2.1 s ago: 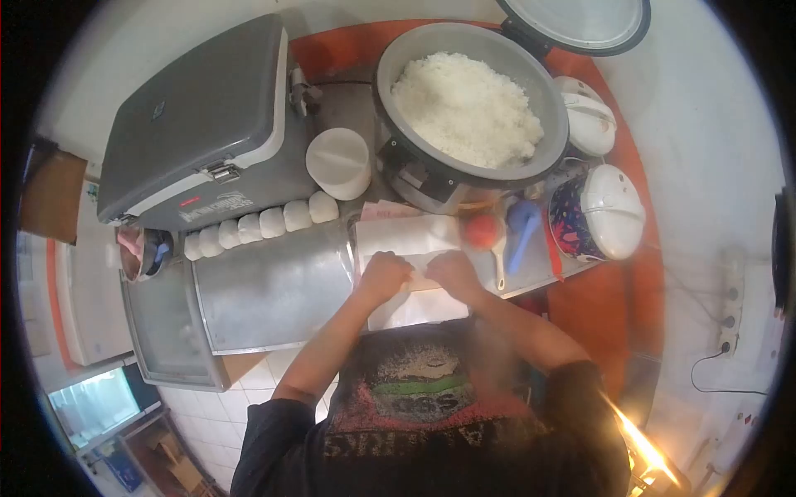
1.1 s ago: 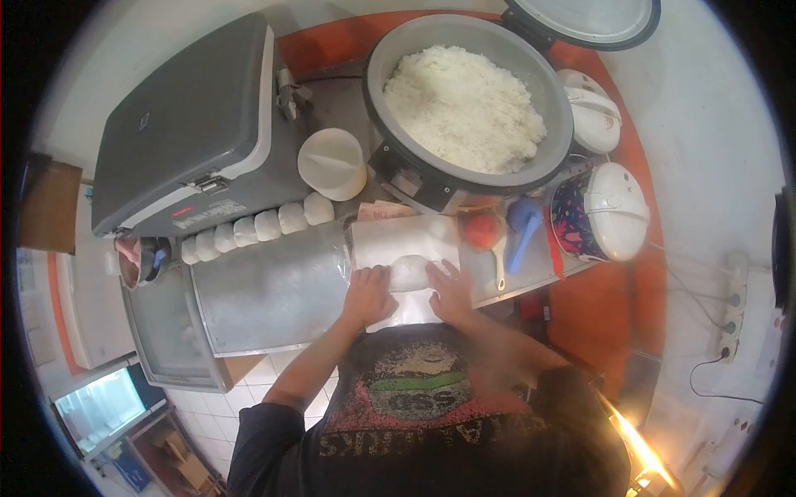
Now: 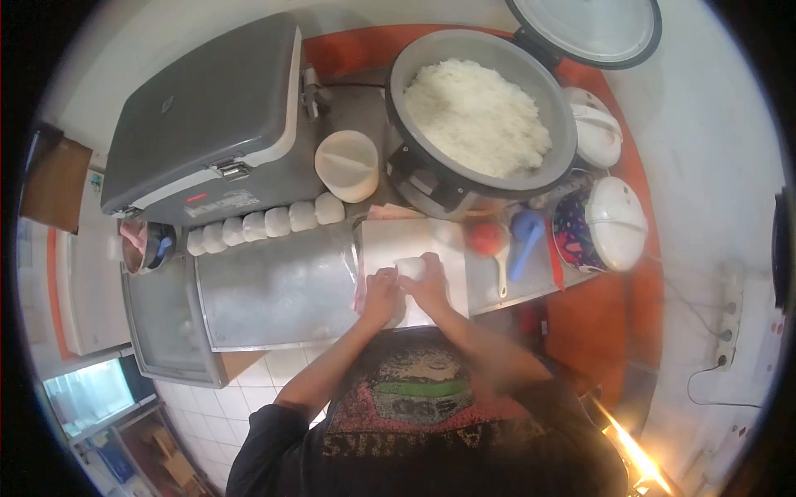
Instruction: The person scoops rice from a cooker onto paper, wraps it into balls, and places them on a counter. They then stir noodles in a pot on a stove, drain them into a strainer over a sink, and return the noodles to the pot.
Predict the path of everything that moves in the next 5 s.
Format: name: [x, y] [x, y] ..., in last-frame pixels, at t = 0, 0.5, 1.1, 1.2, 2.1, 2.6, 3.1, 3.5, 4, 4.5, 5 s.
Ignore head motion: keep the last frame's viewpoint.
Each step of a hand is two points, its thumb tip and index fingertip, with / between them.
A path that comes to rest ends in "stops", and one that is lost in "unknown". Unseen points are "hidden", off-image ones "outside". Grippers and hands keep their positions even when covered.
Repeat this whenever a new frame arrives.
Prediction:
blue plastic rice scoop: [526, 234] [526, 234] [528, 229] [528, 227] [527, 108] [480, 154] [448, 86] [440, 110] [439, 116] [464, 207] [414, 273]
paper-wrapped rice ball: [410, 268] [359, 261] [202, 276] stops
left hand: [399, 286]/[398, 271] [367, 274]/[358, 253] [200, 271]/[196, 282] [197, 266]/[195, 274] [430, 183]/[417, 146] [428, 185]/[415, 155] [423, 187]/[409, 155] [423, 188]/[412, 156] [426, 189]/[410, 155] [388, 273]/[379, 233] [385, 297]/[380, 244]
right hand: [401, 276]/[422, 258] [357, 255]/[377, 232] [534, 231]/[543, 228] [534, 229]/[543, 227] [548, 112]/[548, 105] [505, 158]/[493, 148] [487, 93]/[468, 64] [463, 120]/[462, 111] [460, 136]/[463, 141] [477, 241]/[470, 239] [435, 297]/[421, 273]

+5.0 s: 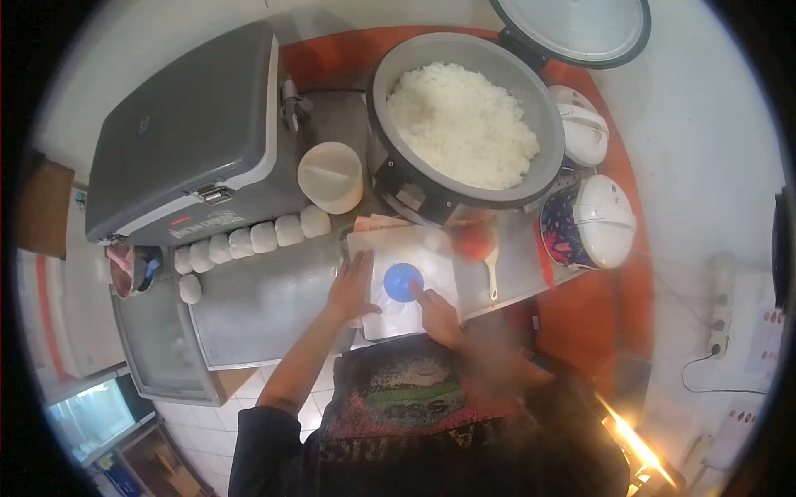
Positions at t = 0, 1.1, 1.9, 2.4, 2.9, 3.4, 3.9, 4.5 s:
blue plastic rice scoop: [404, 283] [523, 229] stops
left hand: [377, 308]/[369, 256] [396, 252]/[395, 235] [369, 282]/[373, 272] [380, 312]/[371, 304] [389, 306]/[392, 302] [390, 289]/[389, 286] [386, 283]/[388, 281] [381, 292]/[384, 288]
right hand: [427, 306]/[411, 283] [476, 254]/[479, 241] [426, 313]/[411, 285] [427, 322]/[417, 299] [420, 312]/[418, 300] [435, 282]/[432, 281] [427, 279]/[427, 273] [432, 282]/[428, 274]

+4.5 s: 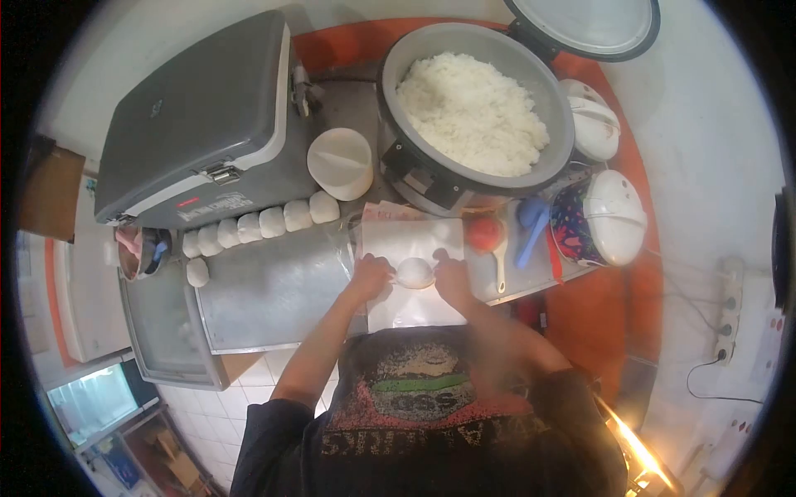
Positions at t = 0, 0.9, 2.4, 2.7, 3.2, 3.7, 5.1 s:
blue plastic rice scoop: [532, 221] [532, 221] [610, 159] [504, 54] [422, 91] [428, 99] [416, 275]
paper-wrapped rice ball: [414, 273] [403, 263] [216, 270] stops
left hand: [387, 280]/[391, 276] [390, 282]/[391, 272] [211, 279]/[217, 280] [311, 207]/[291, 194] [422, 199]/[381, 147] [421, 197]/[380, 146] [381, 257]/[389, 230]
right hand: [439, 272]/[435, 263] [393, 273]/[409, 254] [603, 179]/[628, 179] [524, 68]/[527, 58] [444, 100]/[446, 96] [447, 124]/[446, 125] [440, 297]/[433, 267]

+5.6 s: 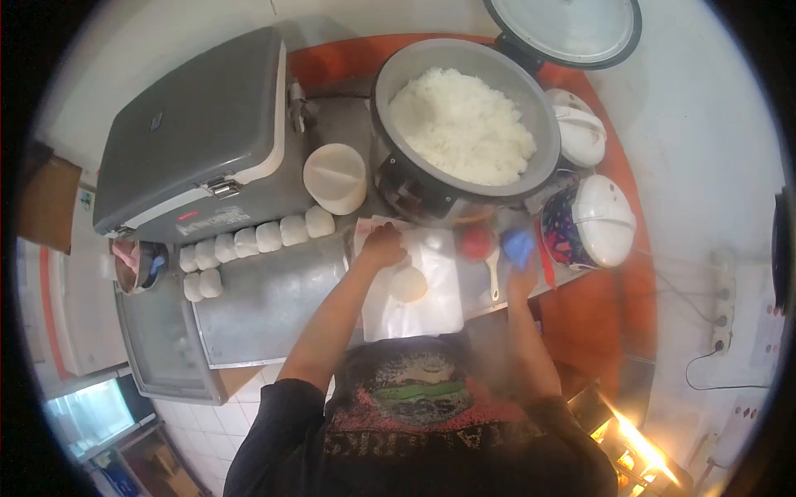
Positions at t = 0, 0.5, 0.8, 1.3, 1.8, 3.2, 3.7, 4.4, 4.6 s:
blue plastic rice scoop: [517, 247] [517, 228] stops
paper-wrapped rice ball: [408, 285] [412, 284] [411, 285] [399, 284] [403, 288] [408, 279] [408, 281] [402, 270] [400, 274]
left hand: [396, 249]/[399, 235] [408, 253]/[404, 238] [403, 254]/[402, 246] [379, 278]/[384, 264] [388, 325]/[380, 332] [389, 276]/[389, 274] [380, 291]/[384, 281] stops
right hand: [517, 263]/[533, 247] [438, 251]/[430, 239] [434, 255]/[432, 246] [428, 309]/[409, 281] [426, 315]/[419, 292] [426, 272]/[426, 266] [440, 288]/[432, 274] [400, 272]/[416, 264] [390, 281]/[415, 263]

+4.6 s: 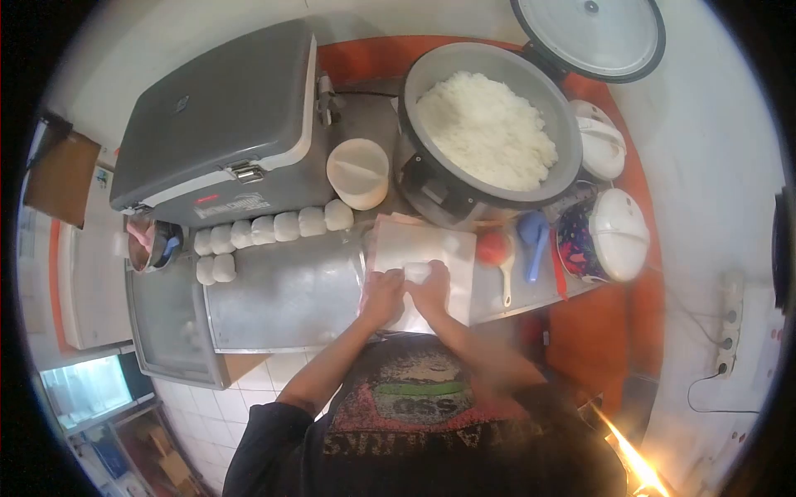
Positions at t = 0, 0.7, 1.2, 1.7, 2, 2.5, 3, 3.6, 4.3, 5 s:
blue plastic rice scoop: [534, 235] [534, 235] [538, 235] [609, 218] [541, 99] [453, 137] [459, 136] [453, 117] [423, 281] [459, 259]
paper-wrapped rice ball: [417, 272] [351, 259] [247, 260] stops
left hand: [400, 288]/[404, 276] [351, 271]/[340, 257] [247, 262]/[238, 265] [244, 270]/[238, 273] [342, 214]/[325, 198] [435, 204]/[403, 160] [437, 206]/[400, 157] [434, 205]/[400, 159] [393, 302]/[402, 247] [389, 266]/[399, 241]
right hand: [406, 280]/[432, 263] [366, 262]/[378, 235] [538, 241]/[554, 237] [594, 228]/[612, 228] [558, 112]/[562, 99] [480, 139]/[478, 137] [486, 140]/[483, 133] [471, 140]/[471, 143] [440, 298]/[441, 277] [473, 290]/[481, 262]

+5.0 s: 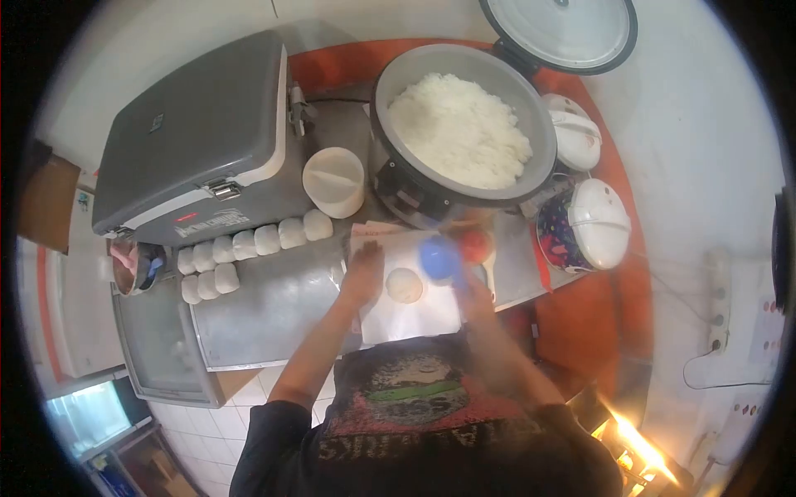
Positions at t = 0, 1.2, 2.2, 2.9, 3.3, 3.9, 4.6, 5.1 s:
blue plastic rice scoop: [440, 260] [517, 236] stops
left hand: [371, 272]/[379, 246] [362, 281]/[367, 270] [400, 292]/[398, 287] [378, 279]/[379, 279] [379, 301]/[380, 288] [381, 282]/[381, 279] [394, 302]/[384, 283] [401, 293]/[378, 273]
right hand: [456, 290]/[462, 262] [435, 310]/[411, 288] [414, 291]/[415, 287] [421, 274]/[421, 274] [426, 294]/[419, 279] [421, 262]/[422, 258] [390, 289]/[408, 271] [407, 283]/[417, 273]

